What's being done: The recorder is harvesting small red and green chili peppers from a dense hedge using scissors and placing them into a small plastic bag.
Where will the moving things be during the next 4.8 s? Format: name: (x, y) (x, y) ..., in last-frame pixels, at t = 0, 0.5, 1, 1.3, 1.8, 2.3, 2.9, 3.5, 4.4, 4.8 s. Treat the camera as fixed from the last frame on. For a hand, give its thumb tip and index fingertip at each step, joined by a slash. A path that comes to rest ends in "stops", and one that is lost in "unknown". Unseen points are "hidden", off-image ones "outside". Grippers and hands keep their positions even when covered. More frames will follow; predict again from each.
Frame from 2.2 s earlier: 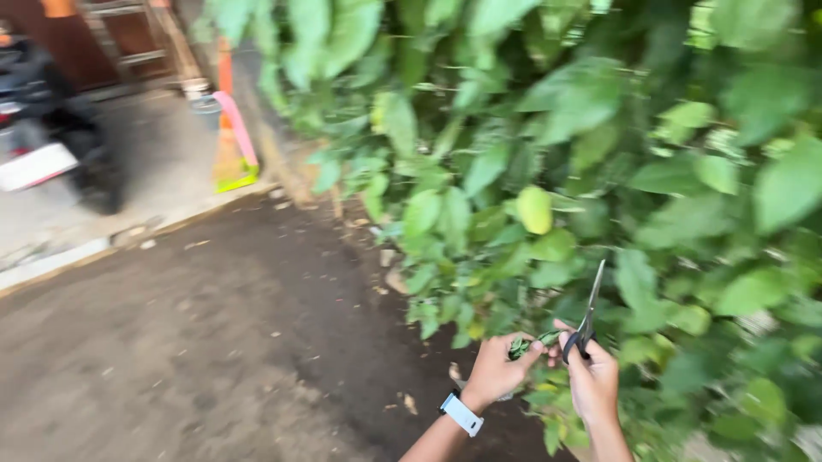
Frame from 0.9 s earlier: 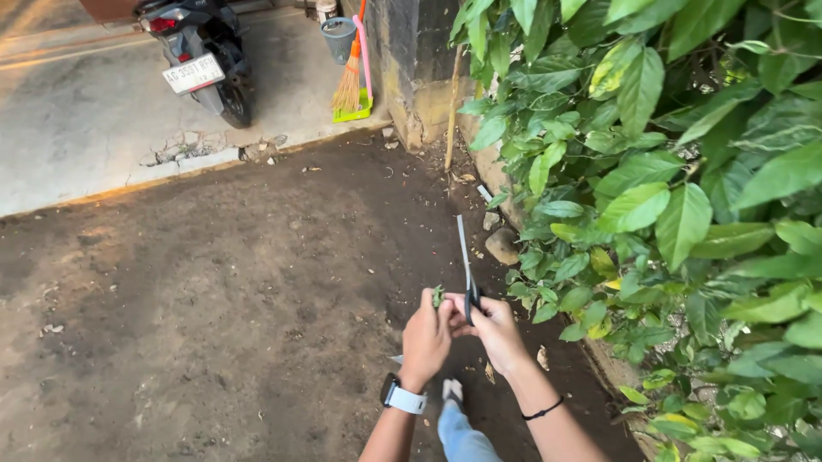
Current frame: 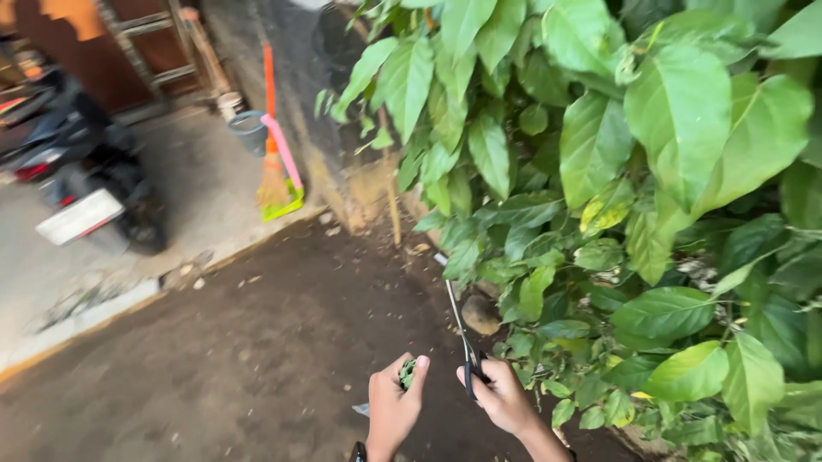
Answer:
black-handled scissors: (465, 340) (496, 299) (582, 245) (613, 193) (592, 149) (573, 141) (557, 149) (505, 223) (455, 292) (469, 306)
bunch of curled green clippings: (407, 373) (417, 258) (506, 156) (566, 89) (522, 94) (493, 103) (480, 118) (429, 222) (420, 275) (413, 296)
small clear plastic bag: (362, 409) (399, 317) (442, 209) (472, 136) (493, 147) (513, 157) (502, 169) (450, 267) (431, 322) (420, 345)
left hand: (423, 357)/(405, 383) (446, 258)/(423, 269) (539, 149)/(535, 142) (601, 85)/(596, 47) (559, 76)/(555, 72) (530, 85)/(533, 89) (515, 102)/(516, 108) (441, 212)/(451, 222) (431, 269)/(444, 281) (425, 292)/(425, 309)
right hand: (461, 374)/(475, 391) (474, 326)/(472, 330) (547, 279)/(558, 296) (571, 241)/(608, 261) (567, 198)/(615, 217) (561, 183)/(598, 195) (549, 184)/(582, 200) (487, 235)/(479, 229) (432, 289)/(436, 280) (449, 313)/(442, 314)

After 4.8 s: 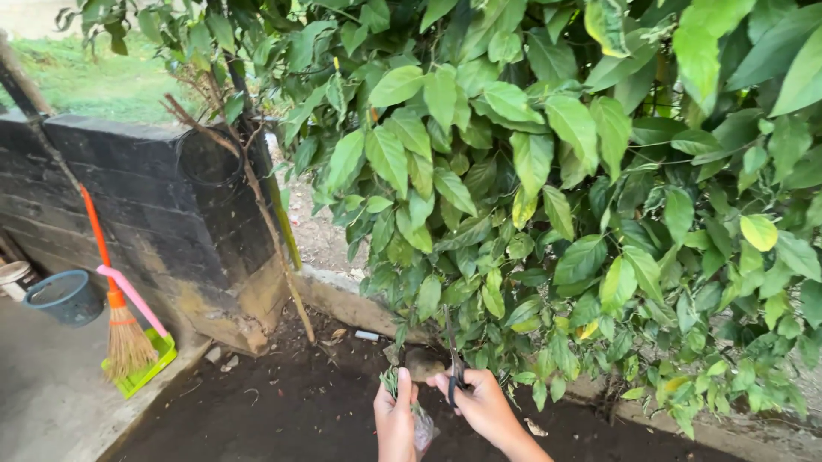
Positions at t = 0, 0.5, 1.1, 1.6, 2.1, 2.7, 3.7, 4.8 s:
black-handled scissors: (453, 362) (448, 381) (466, 388) (469, 389) (430, 377) (383, 379) (363, 361) (400, 372)
bunch of curled green clippings: (390, 381) (400, 396) (419, 389) (418, 388) (406, 400) (373, 389) (336, 365) (372, 371)
small clear plastic bag: (423, 430) (428, 447) (451, 445) (450, 441) outside outside (291, 419) (321, 412)
left hand: (401, 371)/(409, 389) (413, 390)/(419, 396) (428, 386)/(437, 386) (427, 385)/(436, 385) (425, 385)/(421, 381) (387, 370)/(384, 389) (357, 355)/(347, 371) (391, 362)/(384, 372)
right hand: (439, 379)/(431, 384) (440, 409)/(427, 415) (446, 406)/(441, 395) (446, 406)/(442, 393) (441, 408)/(446, 395) (404, 405)/(397, 391) (358, 398)/(365, 395) (396, 401)/(395, 403)

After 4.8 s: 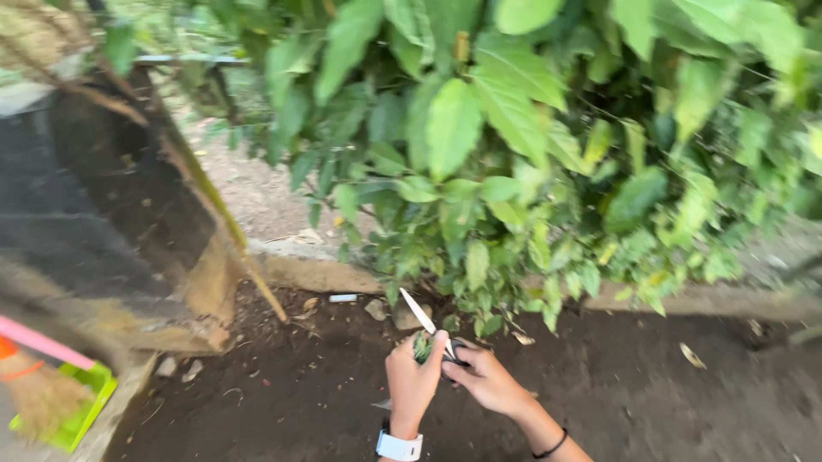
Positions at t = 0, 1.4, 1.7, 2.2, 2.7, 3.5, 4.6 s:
black-handled scissors: (438, 336) outside outside outside (795, 434) (752, 279) (694, 243)
bunch of curled green clippings: (423, 346) outside outside outside (709, 392) (684, 250) (671, 241)
small clear plastic bag: (383, 404) hidden outside outside (712, 439) (704, 284) (698, 273)
left hand: (444, 333)/(434, 344) outside outside outside (737, 391)/(726, 397) (702, 239)/(688, 233) (681, 231)/(681, 236)
right hand: (444, 367)/(441, 368) outside outside outside (800, 459)/outside (767, 291)/(768, 312) (708, 261)/(713, 257)

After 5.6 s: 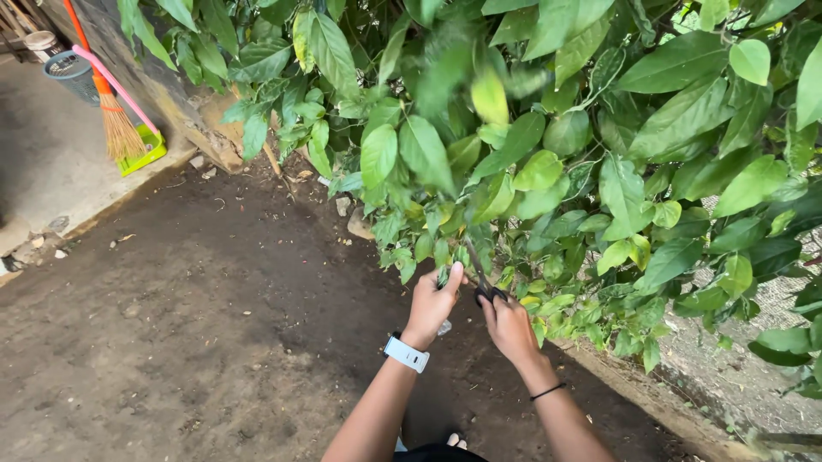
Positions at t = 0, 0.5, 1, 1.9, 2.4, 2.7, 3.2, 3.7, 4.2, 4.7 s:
black-handled scissors: (482, 277) (497, 284) (496, 277) (496, 274) (487, 278) (482, 281) (480, 286) (488, 288) (533, 294) (509, 225)
bunch of curled green clippings: (443, 275) (435, 281) (438, 230) (440, 239) (442, 244) (431, 255) (429, 264) (434, 275) (436, 227) (450, 209)
small clear plastic bag: (444, 327) (439, 331) (429, 305) (412, 262) hidden hidden hidden (438, 323) (452, 279) (462, 262)
left hand: (460, 265)/(465, 285) (453, 277)/(451, 294) (457, 221)/(446, 216) (467, 232)/(456, 231) (459, 237)/(451, 236) (451, 249)/(450, 250) (450, 255)/(450, 257) (453, 268)/(453, 273) (453, 215)/(454, 214) (468, 201)/(456, 197)
right hand: (484, 302)/(488, 303) (487, 305)/(492, 312) (488, 299)/(493, 306) (488, 298)/(491, 305) (480, 303)/(495, 308) (480, 308)/(498, 310) (480, 311)/(496, 309) (487, 312)/(494, 319) (511, 314)/(512, 321) (502, 261)/(506, 275)

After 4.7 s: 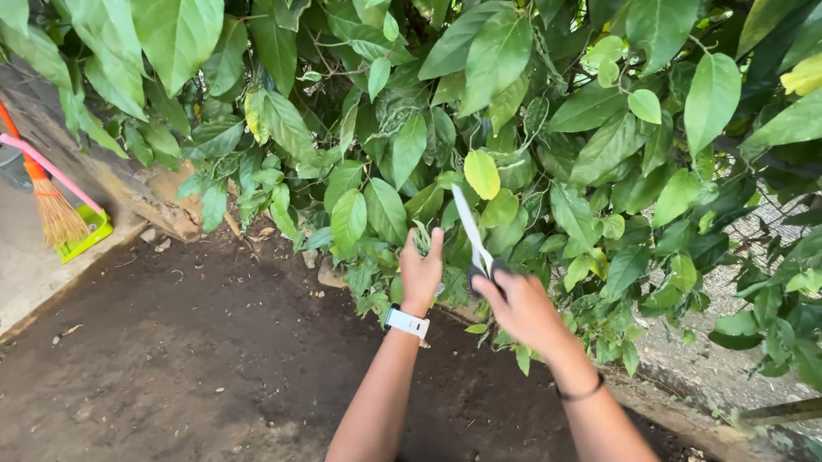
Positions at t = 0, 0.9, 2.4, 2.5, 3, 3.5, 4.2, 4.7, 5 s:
black-handled scissors: (478, 248) (447, 243) (430, 227) (430, 229) (453, 279) (452, 292) (496, 316) (593, 352) (606, 396)
bunch of curled green clippings: (421, 239) (352, 228) (364, 233) (363, 234) (403, 302) (410, 322) (452, 329) (519, 349) (553, 397)
small clear plastic bag: (439, 289) (376, 280) hidden hidden (406, 356) (412, 373) (445, 377) (513, 403) (540, 455)
left hand: (437, 229)/(426, 227) (373, 217)/(368, 224) (382, 225)/(374, 220) (381, 226)/(375, 226) (420, 299)/(415, 297) (428, 323)/(431, 328) (472, 335)/(474, 333) (544, 352)/(535, 365) (583, 402)/(574, 417)
right hand: (476, 283)/(482, 296) (463, 272)/(489, 284) (433, 262)/(463, 268) (435, 259)/(461, 268) (446, 311)/(441, 304) (439, 316)/(432, 319) (477, 332)/(468, 332) (574, 369)/(554, 358) (593, 427)/(576, 421)

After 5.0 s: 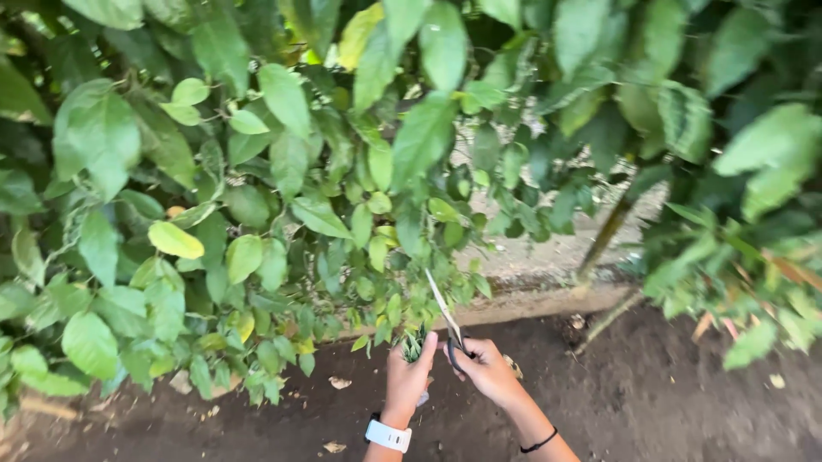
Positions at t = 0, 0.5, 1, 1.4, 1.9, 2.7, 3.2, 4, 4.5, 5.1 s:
black-handled scissors: (450, 321) (498, 421) outside outside outside outside (753, 421) (676, 412) (660, 403) (691, 397)
bunch of curled green clippings: (412, 345) (436, 445) outside outside outside (694, 404) (658, 339) (611, 400) (605, 416) (620, 419)
small clear plastic bag: (423, 397) outside outside outside outside outside (682, 395) (662, 440) outside outside
left hand: (433, 335)/(434, 351) (462, 443)/(462, 449) outside outside outside (727, 399)/(719, 411) (681, 331)/(660, 332) (633, 388)/(618, 378) (632, 403)/(619, 390) (647, 418)/(633, 396)
right hand: (450, 349)/(440, 353) (494, 452)/outside outside outside outside outside (763, 458)/outside (691, 457)/(710, 450) (678, 454)/(701, 441) (693, 430)/(708, 445)

